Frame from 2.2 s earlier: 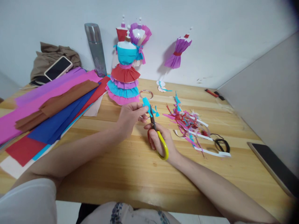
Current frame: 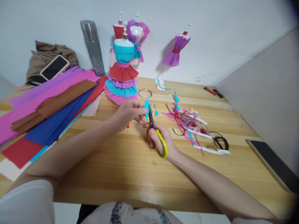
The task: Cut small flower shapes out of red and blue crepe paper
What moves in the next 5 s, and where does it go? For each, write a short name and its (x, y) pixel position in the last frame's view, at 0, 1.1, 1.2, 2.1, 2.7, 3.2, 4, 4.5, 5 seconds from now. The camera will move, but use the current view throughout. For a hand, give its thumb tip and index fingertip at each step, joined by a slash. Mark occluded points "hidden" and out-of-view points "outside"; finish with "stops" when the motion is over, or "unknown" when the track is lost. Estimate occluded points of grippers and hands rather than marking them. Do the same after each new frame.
red and yellow handled scissors: (155, 129) (154, 129) (154, 129) (159, 127) (166, 123) stops
small blue crepe paper piece: (146, 108) (144, 111) (144, 111) (141, 115) (145, 115) (154, 123) (149, 121) stops
left hand: (147, 111)/(146, 113) (146, 115)/(142, 115) (146, 116)/(142, 116) (144, 121)/(140, 120) (148, 118)/(143, 119) (150, 121)/(144, 128) (148, 113)/(148, 119) (153, 117)/(146, 122) (154, 115)/(149, 121)
right hand: (147, 128)/(144, 129) (147, 129)/(143, 131) (147, 129)/(143, 131) (149, 124)/(149, 129) (158, 115)/(158, 116) (160, 114)/(155, 117) (150, 124)/(154, 116) stops

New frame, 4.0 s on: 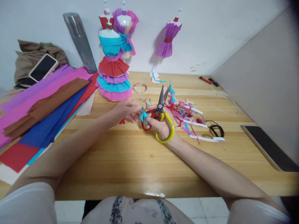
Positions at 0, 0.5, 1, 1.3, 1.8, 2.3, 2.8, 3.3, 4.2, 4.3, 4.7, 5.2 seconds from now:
red and yellow handled scissors: (159, 115) (158, 116) (158, 116) (158, 116) (149, 124) stops
small blue crepe paper piece: (144, 116) (143, 117) (143, 117) (143, 118) (135, 97) (136, 99) stops
left hand: (142, 108)/(143, 114) (147, 111)/(140, 117) (148, 109)/(143, 116) (148, 115)/(141, 118) (134, 93)/(130, 99) (134, 95)/(131, 101) (137, 96)/(132, 103) stops
right hand: (144, 118)/(148, 110) (142, 119)/(147, 111) (142, 118)/(147, 111) (143, 116)/(147, 110) (147, 121)/(138, 124) (143, 123)/(138, 125) (142, 124)/(138, 125) (142, 123)/(138, 124) stops

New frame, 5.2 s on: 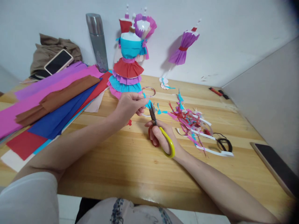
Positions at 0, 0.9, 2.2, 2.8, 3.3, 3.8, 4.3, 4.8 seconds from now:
red and yellow handled scissors: (157, 128) (158, 127) (158, 127) (158, 127) (156, 131) (146, 144) (150, 144) (150, 144)
small blue crepe paper piece: (148, 103) (147, 103) (147, 101) (147, 101) (143, 92) (157, 115) (157, 134) (159, 121)
left hand: (148, 100)/(145, 106) (148, 101)/(146, 106) (145, 97)/(143, 104) (149, 101)/(144, 105) (141, 89)/(140, 96) (156, 113)/(152, 117) (156, 129)/(153, 134) (155, 115)/(152, 124)
right hand: (151, 124)/(145, 127) (148, 125)/(146, 127) (149, 125)/(146, 127) (149, 125)/(146, 127) (142, 134)/(145, 132) (152, 148)/(146, 143) (153, 124)/(161, 126) (159, 117)/(164, 120)

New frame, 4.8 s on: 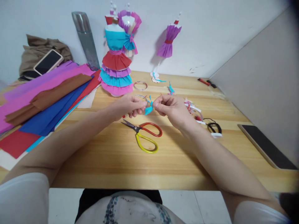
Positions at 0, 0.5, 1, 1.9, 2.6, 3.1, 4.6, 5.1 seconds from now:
left hand: (145, 104)/(143, 112) (147, 111)/(144, 114) (145, 107)/(144, 113) (149, 107)/(148, 114) (147, 113)/(145, 117) (148, 114)/(145, 117) (147, 110)/(145, 113) (145, 110)/(143, 114)
right hand: (149, 104)/(154, 107) (147, 103)/(152, 108) (140, 111)/(148, 115) (150, 107)/(148, 108) (145, 108)/(149, 110) (145, 107)/(149, 110) (146, 107)/(150, 110) (148, 105)/(148, 108)

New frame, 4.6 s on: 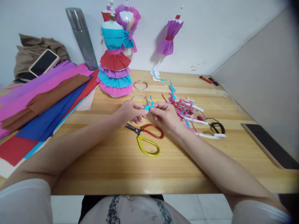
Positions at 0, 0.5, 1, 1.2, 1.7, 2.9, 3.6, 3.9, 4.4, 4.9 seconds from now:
red and yellow handled scissors: (144, 135) (144, 135) (144, 135) (144, 135) (144, 135) (152, 119) (154, 126) (155, 129) (157, 131) (158, 133)
small blue crepe paper piece: (149, 108) (149, 110) (148, 108) (149, 107) (148, 108) (129, 119) (135, 120) (135, 118) (136, 118) (136, 120)
left hand: (148, 112)/(146, 115) (146, 112)/(144, 116) (148, 113)/(147, 115) (154, 113)/(151, 112) (150, 109)/(149, 110) (129, 118)/(125, 121) (134, 118)/(131, 124) (134, 117)/(132, 121) (136, 117)/(131, 122) (135, 119)/(132, 125)
right hand: (147, 109)/(151, 111) (149, 106)/(149, 109) (150, 105)/(153, 109) (151, 104)/(154, 109) (149, 107)/(151, 111) (148, 128)/(147, 120) (152, 129)/(146, 128) (145, 137)/(151, 131) (153, 134)/(146, 131) (155, 137)/(145, 132)

